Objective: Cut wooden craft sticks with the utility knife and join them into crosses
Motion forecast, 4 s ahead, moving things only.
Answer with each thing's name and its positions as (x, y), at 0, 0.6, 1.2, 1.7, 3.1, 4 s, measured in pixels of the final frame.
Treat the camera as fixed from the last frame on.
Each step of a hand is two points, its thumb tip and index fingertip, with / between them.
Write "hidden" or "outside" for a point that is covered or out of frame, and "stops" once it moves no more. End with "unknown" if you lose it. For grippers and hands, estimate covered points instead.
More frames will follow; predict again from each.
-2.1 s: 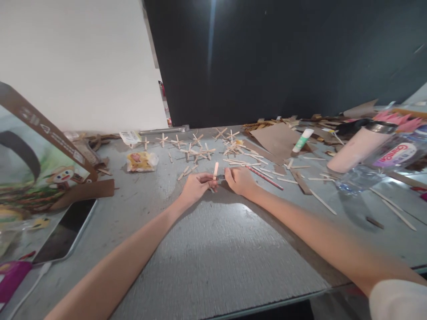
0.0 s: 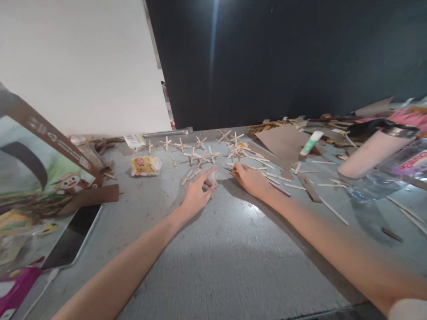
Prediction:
short wooden craft stick: (213, 180) (213, 192) stops
yellow and black utility knife: (235, 173) (228, 180) (231, 189) (230, 189) (230, 190) (235, 189)
left hand: (215, 186)/(216, 168) (217, 201)/(215, 188) (219, 199)/(217, 185) stops
right hand: (232, 173)/(234, 172) (229, 184)/(225, 180) (232, 191)/(223, 189) (233, 191)/(223, 189) (229, 194)/(226, 194) (231, 192)/(223, 190)

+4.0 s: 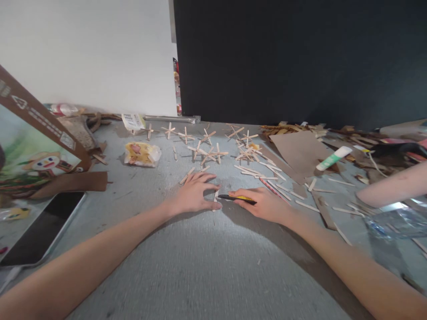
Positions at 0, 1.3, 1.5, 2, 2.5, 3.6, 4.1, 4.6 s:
yellow and black utility knife: (240, 198) (229, 201) (229, 201) (229, 200) (229, 200) (230, 201) (229, 200) (223, 196)
right hand: (235, 201)/(226, 196) (234, 206)/(235, 203) (233, 206)/(234, 207) (231, 204)/(233, 202) (232, 205)/(234, 205) (232, 204)/(237, 206) (233, 204)/(236, 208) (225, 201)/(229, 201)

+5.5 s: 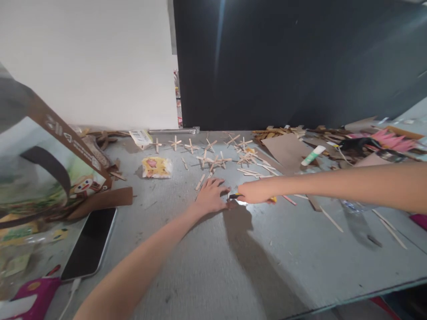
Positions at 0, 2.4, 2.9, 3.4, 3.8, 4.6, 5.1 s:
yellow and black utility knife: (236, 196) (243, 189) (241, 190) (228, 193) (244, 190) (246, 191) (249, 201)
right hand: (243, 200)/(250, 203) (234, 200)/(236, 197) (233, 200)/(236, 197) (238, 198)/(235, 200) (233, 198)/(236, 195) (232, 202)/(233, 195) (234, 197)/(242, 203)

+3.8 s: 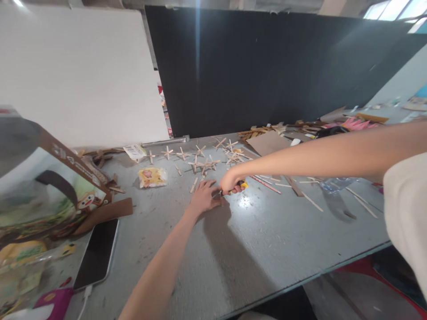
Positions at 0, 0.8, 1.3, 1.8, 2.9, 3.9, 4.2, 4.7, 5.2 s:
short wooden craft stick: hidden hidden (220, 193) (215, 185) (212, 179) stops
yellow and black utility knife: (234, 188) (236, 189) (239, 197) (231, 177) (230, 177) (223, 184) stops
left hand: (223, 202)/(221, 192) (224, 201)/(221, 191) (224, 203)/(221, 187) (220, 192)/(214, 179) (218, 184)/(210, 172) (219, 187)/(214, 178) (218, 186)/(214, 178) (216, 189)/(214, 179) (215, 189)/(212, 176)
right hand: (226, 196)/(228, 193) (225, 200)/(225, 194) (225, 195)/(233, 200) (221, 183)/(227, 183) (229, 177)/(224, 177) (225, 182)/(218, 185) stops

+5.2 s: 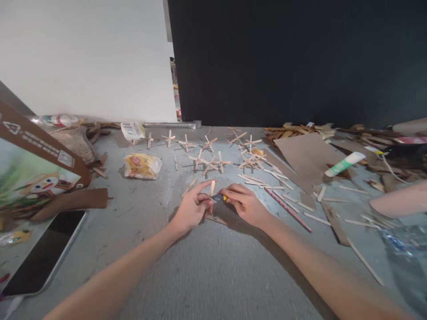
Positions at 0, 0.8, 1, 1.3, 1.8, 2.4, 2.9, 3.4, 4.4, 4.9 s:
short wooden craft stick: (212, 189) (211, 191) (211, 189) (212, 192) (213, 189) (215, 192) (214, 191) (212, 187) (214, 205) (219, 212)
yellow and black utility knife: (224, 198) (222, 199) (224, 197) (223, 200) (224, 198) (224, 200) (224, 200) (233, 191) (234, 213) (245, 218)
left hand: (212, 201)/(214, 182) (212, 204)/(213, 179) (213, 201)/(210, 178) (212, 204)/(212, 179) (215, 201)/(212, 181) (214, 205)/(219, 188) (214, 204)/(222, 187) (214, 195)/(215, 187) (215, 205)/(218, 205) (222, 212)/(225, 204)
right hand: (229, 197)/(216, 197) (228, 197)/(215, 197) (228, 197)/(215, 196) (227, 198)/(214, 198) (227, 198)/(215, 195) (229, 199)/(214, 197) (226, 200)/(213, 196) (236, 195)/(224, 187) (232, 217)/(233, 215) (246, 223)/(243, 218)

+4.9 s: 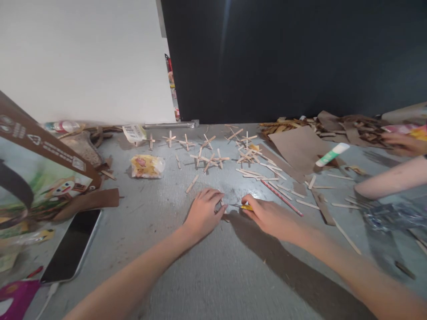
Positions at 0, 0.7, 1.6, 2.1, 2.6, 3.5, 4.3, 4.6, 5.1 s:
yellow and black utility knife: (245, 207) (236, 202) stops
right hand: (246, 211)/(243, 208) (239, 204)/(240, 205) stops

